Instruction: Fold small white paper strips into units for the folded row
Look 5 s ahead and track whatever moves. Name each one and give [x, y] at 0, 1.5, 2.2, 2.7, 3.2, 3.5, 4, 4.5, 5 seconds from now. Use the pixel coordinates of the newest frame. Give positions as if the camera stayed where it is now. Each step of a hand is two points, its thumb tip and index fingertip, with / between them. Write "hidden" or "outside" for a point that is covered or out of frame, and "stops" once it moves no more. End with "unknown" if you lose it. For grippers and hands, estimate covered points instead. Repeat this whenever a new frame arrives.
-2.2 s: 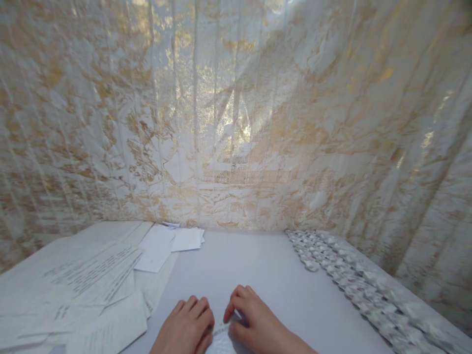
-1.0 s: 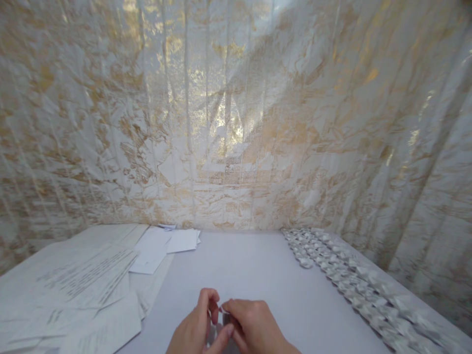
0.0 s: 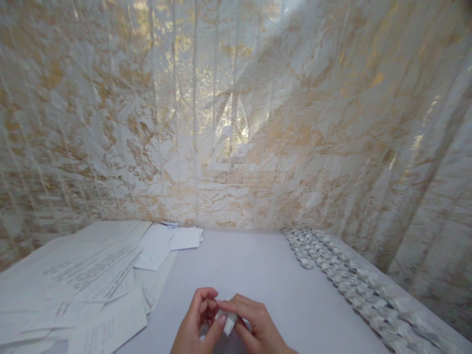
small white folded paper: [229, 323] [224, 311] [225, 308] [229, 314] [224, 316] stops
left hand: [222, 308]/[214, 299] [231, 313]/[224, 321] [221, 302]/[223, 305] [227, 316]/[225, 302] [228, 324]/[235, 308] [225, 326]/[234, 306] [224, 323]/[233, 303] [223, 321]/[229, 302] [224, 319]/[225, 302]
right hand: [231, 323]/[213, 306] [238, 325]/[228, 325] [237, 310]/[233, 314] [240, 312]/[227, 311] [231, 315]/[231, 318] [230, 322]/[228, 318] [228, 321]/[225, 319] [233, 313]/[232, 313] [236, 320]/[230, 308]

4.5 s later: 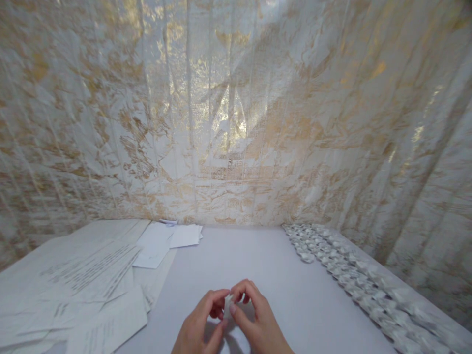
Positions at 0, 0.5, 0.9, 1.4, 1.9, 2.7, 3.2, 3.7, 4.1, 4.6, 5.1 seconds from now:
small white folded paper: [227, 307] [226, 309] [222, 310] [229, 307] [228, 307] [225, 298] [228, 299] [228, 300] [227, 306] stops
left hand: [224, 318]/[230, 299] [225, 316]/[226, 299] [225, 313]/[227, 305] [230, 311]/[227, 311] [226, 302]/[219, 318] [222, 293]/[219, 293] [224, 306]/[222, 307] [224, 307]/[220, 312] [223, 302]/[217, 315] [223, 299]/[215, 303] [223, 301]/[218, 310]
right hand: [234, 310]/[233, 310] [237, 316]/[231, 305] [231, 321]/[226, 316] [226, 306]/[227, 300] [226, 298]/[231, 314] [232, 303]/[226, 291] [234, 298]/[230, 304] [231, 303]/[231, 308] [229, 301]/[233, 301] [225, 310]/[231, 304] [227, 301]/[232, 306]

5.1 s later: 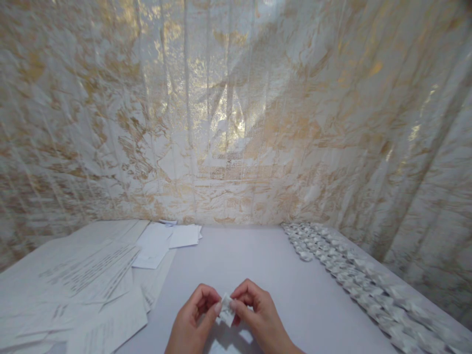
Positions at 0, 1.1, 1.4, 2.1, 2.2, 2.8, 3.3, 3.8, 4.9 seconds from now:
small white folded paper: [227, 309] [228, 307] [234, 296] [224, 312] [224, 309] [227, 311] [231, 298] [226, 300] [228, 306]
left hand: [223, 301]/[218, 309] [227, 301]/[226, 310] [229, 304]/[232, 322] [224, 298]/[223, 317] [225, 298]/[224, 319] [228, 304]/[225, 320] [230, 308]/[229, 313] [227, 306]/[225, 316] [225, 303]/[223, 309]
right hand: [227, 300]/[232, 304] [232, 300]/[230, 294] [235, 302]/[233, 307] [225, 315]/[227, 323] [224, 310]/[231, 321] [225, 307]/[226, 300] [232, 296]/[229, 297] [224, 311]/[224, 302] [230, 302]/[225, 304]

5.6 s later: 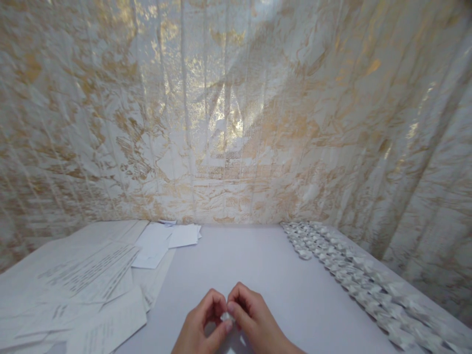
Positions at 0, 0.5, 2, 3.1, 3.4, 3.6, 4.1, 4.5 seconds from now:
small white folded paper: [226, 315] [227, 303] [224, 302] [224, 308] [226, 309] [226, 308] [224, 303] [224, 299]
left hand: [232, 318]/[224, 317] [225, 307]/[225, 307] [223, 298]/[215, 307] [226, 300]/[220, 324] [231, 304]/[220, 324] [230, 304]/[219, 324] [224, 303]/[222, 300] [222, 301]/[219, 308]
right hand: [224, 302]/[230, 312] [229, 301]/[229, 301] [224, 308]/[229, 302] [224, 305]/[228, 315] [226, 305]/[228, 291] [226, 306]/[227, 298] [227, 312]/[225, 304] [228, 296]/[232, 306]

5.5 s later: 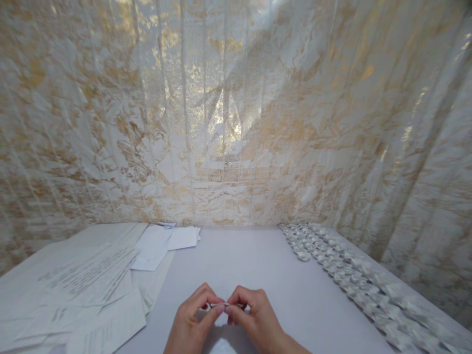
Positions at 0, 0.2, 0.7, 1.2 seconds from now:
left hand: [223, 301]/[222, 317] [222, 303]/[225, 313] [220, 307]/[225, 302] [215, 302]/[219, 300]
right hand: [224, 307]/[227, 320] [229, 310]/[228, 313] [235, 307]/[228, 300] [237, 315]/[228, 298]

